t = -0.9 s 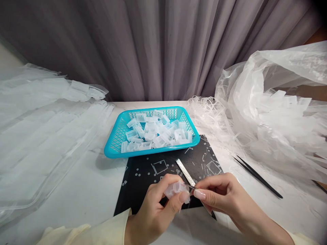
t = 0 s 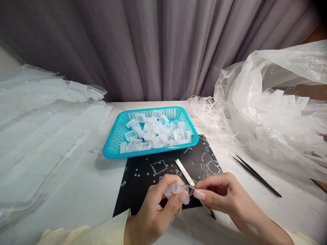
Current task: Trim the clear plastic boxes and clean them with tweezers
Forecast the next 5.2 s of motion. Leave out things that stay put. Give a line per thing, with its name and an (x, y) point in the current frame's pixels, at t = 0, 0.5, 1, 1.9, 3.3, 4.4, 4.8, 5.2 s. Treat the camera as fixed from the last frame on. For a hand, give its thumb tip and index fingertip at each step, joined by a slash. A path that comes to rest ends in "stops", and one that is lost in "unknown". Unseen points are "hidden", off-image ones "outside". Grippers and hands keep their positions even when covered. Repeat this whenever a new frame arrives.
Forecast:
clear plastic box: (177, 191) (178, 193) (178, 192) (178, 192) (178, 198) (186, 185) hidden hidden
pink thread snips: (192, 188) (193, 190) (193, 189) (195, 190) (203, 178) (200, 175) stops
left hand: (184, 192)/(184, 193) (186, 195)/(184, 195) (187, 194)/(186, 195) (186, 195)/(184, 193) (181, 183)/(186, 193) (190, 167)/(192, 176) (193, 161)/(187, 163) (128, 118)/(131, 118)
right hand: (190, 196)/(193, 205) (191, 199)/(196, 208) (190, 199)/(195, 207) (192, 201)/(199, 209) (199, 183)/(201, 190) (181, 207)/(177, 166) (270, 94)/(263, 96) (242, 113)/(238, 116)

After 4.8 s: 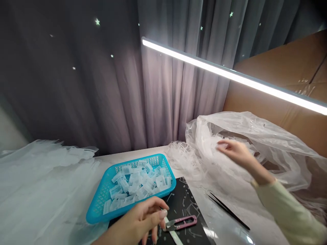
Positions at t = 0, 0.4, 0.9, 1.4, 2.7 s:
handful of clear plastic boxes: (138, 184) (138, 184) (138, 184) (136, 186) outside
left hand: (168, 206)/(170, 211) (125, 176)/(126, 174) (137, 172)/(134, 165) (131, 178)/(129, 172) outside
right hand: (212, 147)/(213, 146) (204, 159)/(205, 161) (197, 222)/(188, 222) (144, 199)/(139, 174) outside

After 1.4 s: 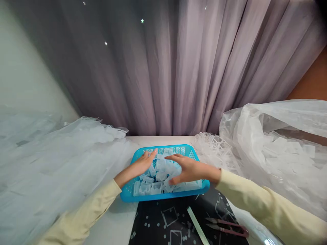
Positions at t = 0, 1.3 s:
handful of clear plastic boxes: (161, 170) (145, 237)
left hand: (156, 160)/(154, 154) outside/(165, 238)
right hand: (171, 187)/(165, 159) (163, 243)/(155, 242)

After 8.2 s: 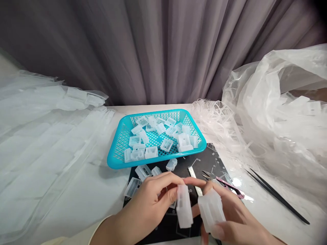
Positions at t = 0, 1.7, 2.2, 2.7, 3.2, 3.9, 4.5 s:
slim silver craft knife: (198, 189) (198, 189) (198, 189) (198, 189) (207, 198) (246, 187) (246, 195)
clear plastic box: hidden (172, 178) (174, 182) (181, 207) (183, 218) (191, 215) (192, 226)
left hand: (180, 186)/(186, 197) (175, 185)/(175, 167) (173, 183)/(180, 178) (190, 212)/(188, 195) (197, 237)/(191, 210) (205, 220)/(198, 224) (198, 227)/(190, 235)

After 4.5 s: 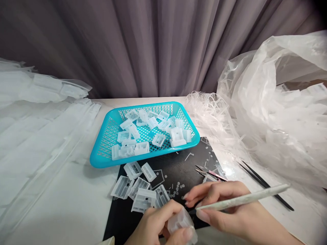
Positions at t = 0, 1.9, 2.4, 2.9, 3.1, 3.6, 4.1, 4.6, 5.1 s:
slim silver craft knife: (241, 199) hidden (241, 227) (236, 231) (232, 232) (220, 234) (230, 230) (232, 231) (229, 232)
clear plastic box: (182, 225) (185, 215) (183, 219) stops
left hand: (189, 227)/(180, 235) (192, 221)/(189, 222) (189, 224)/(187, 225) (187, 225)/(186, 226) (187, 223)/(187, 224) (182, 222)/(184, 227) (185, 228)/(186, 222) (184, 224)/(185, 220) (186, 223)/(185, 220)

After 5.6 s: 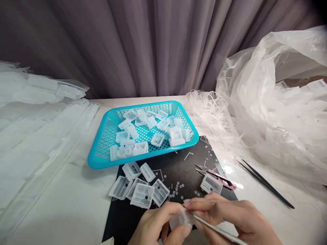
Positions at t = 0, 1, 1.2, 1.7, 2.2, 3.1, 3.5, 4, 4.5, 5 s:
slim silver craft knife: (226, 234) (222, 236) (218, 237) (217, 237) (229, 224) (235, 222) (228, 236) (263, 208) (254, 206) (261, 214)
clear plastic box: (181, 218) (180, 219) (179, 217) (180, 215) (182, 211) (180, 211) (185, 225) (180, 207) stops
right hand: (201, 224)/(205, 236) (199, 221)/(197, 232) (197, 217)/(191, 222) (196, 214)/(189, 218) (201, 203)/(200, 209) (209, 193)/(207, 199) (200, 213)/(207, 230) (203, 204)/(211, 222) (200, 206)/(222, 222) (201, 208)/(223, 228)

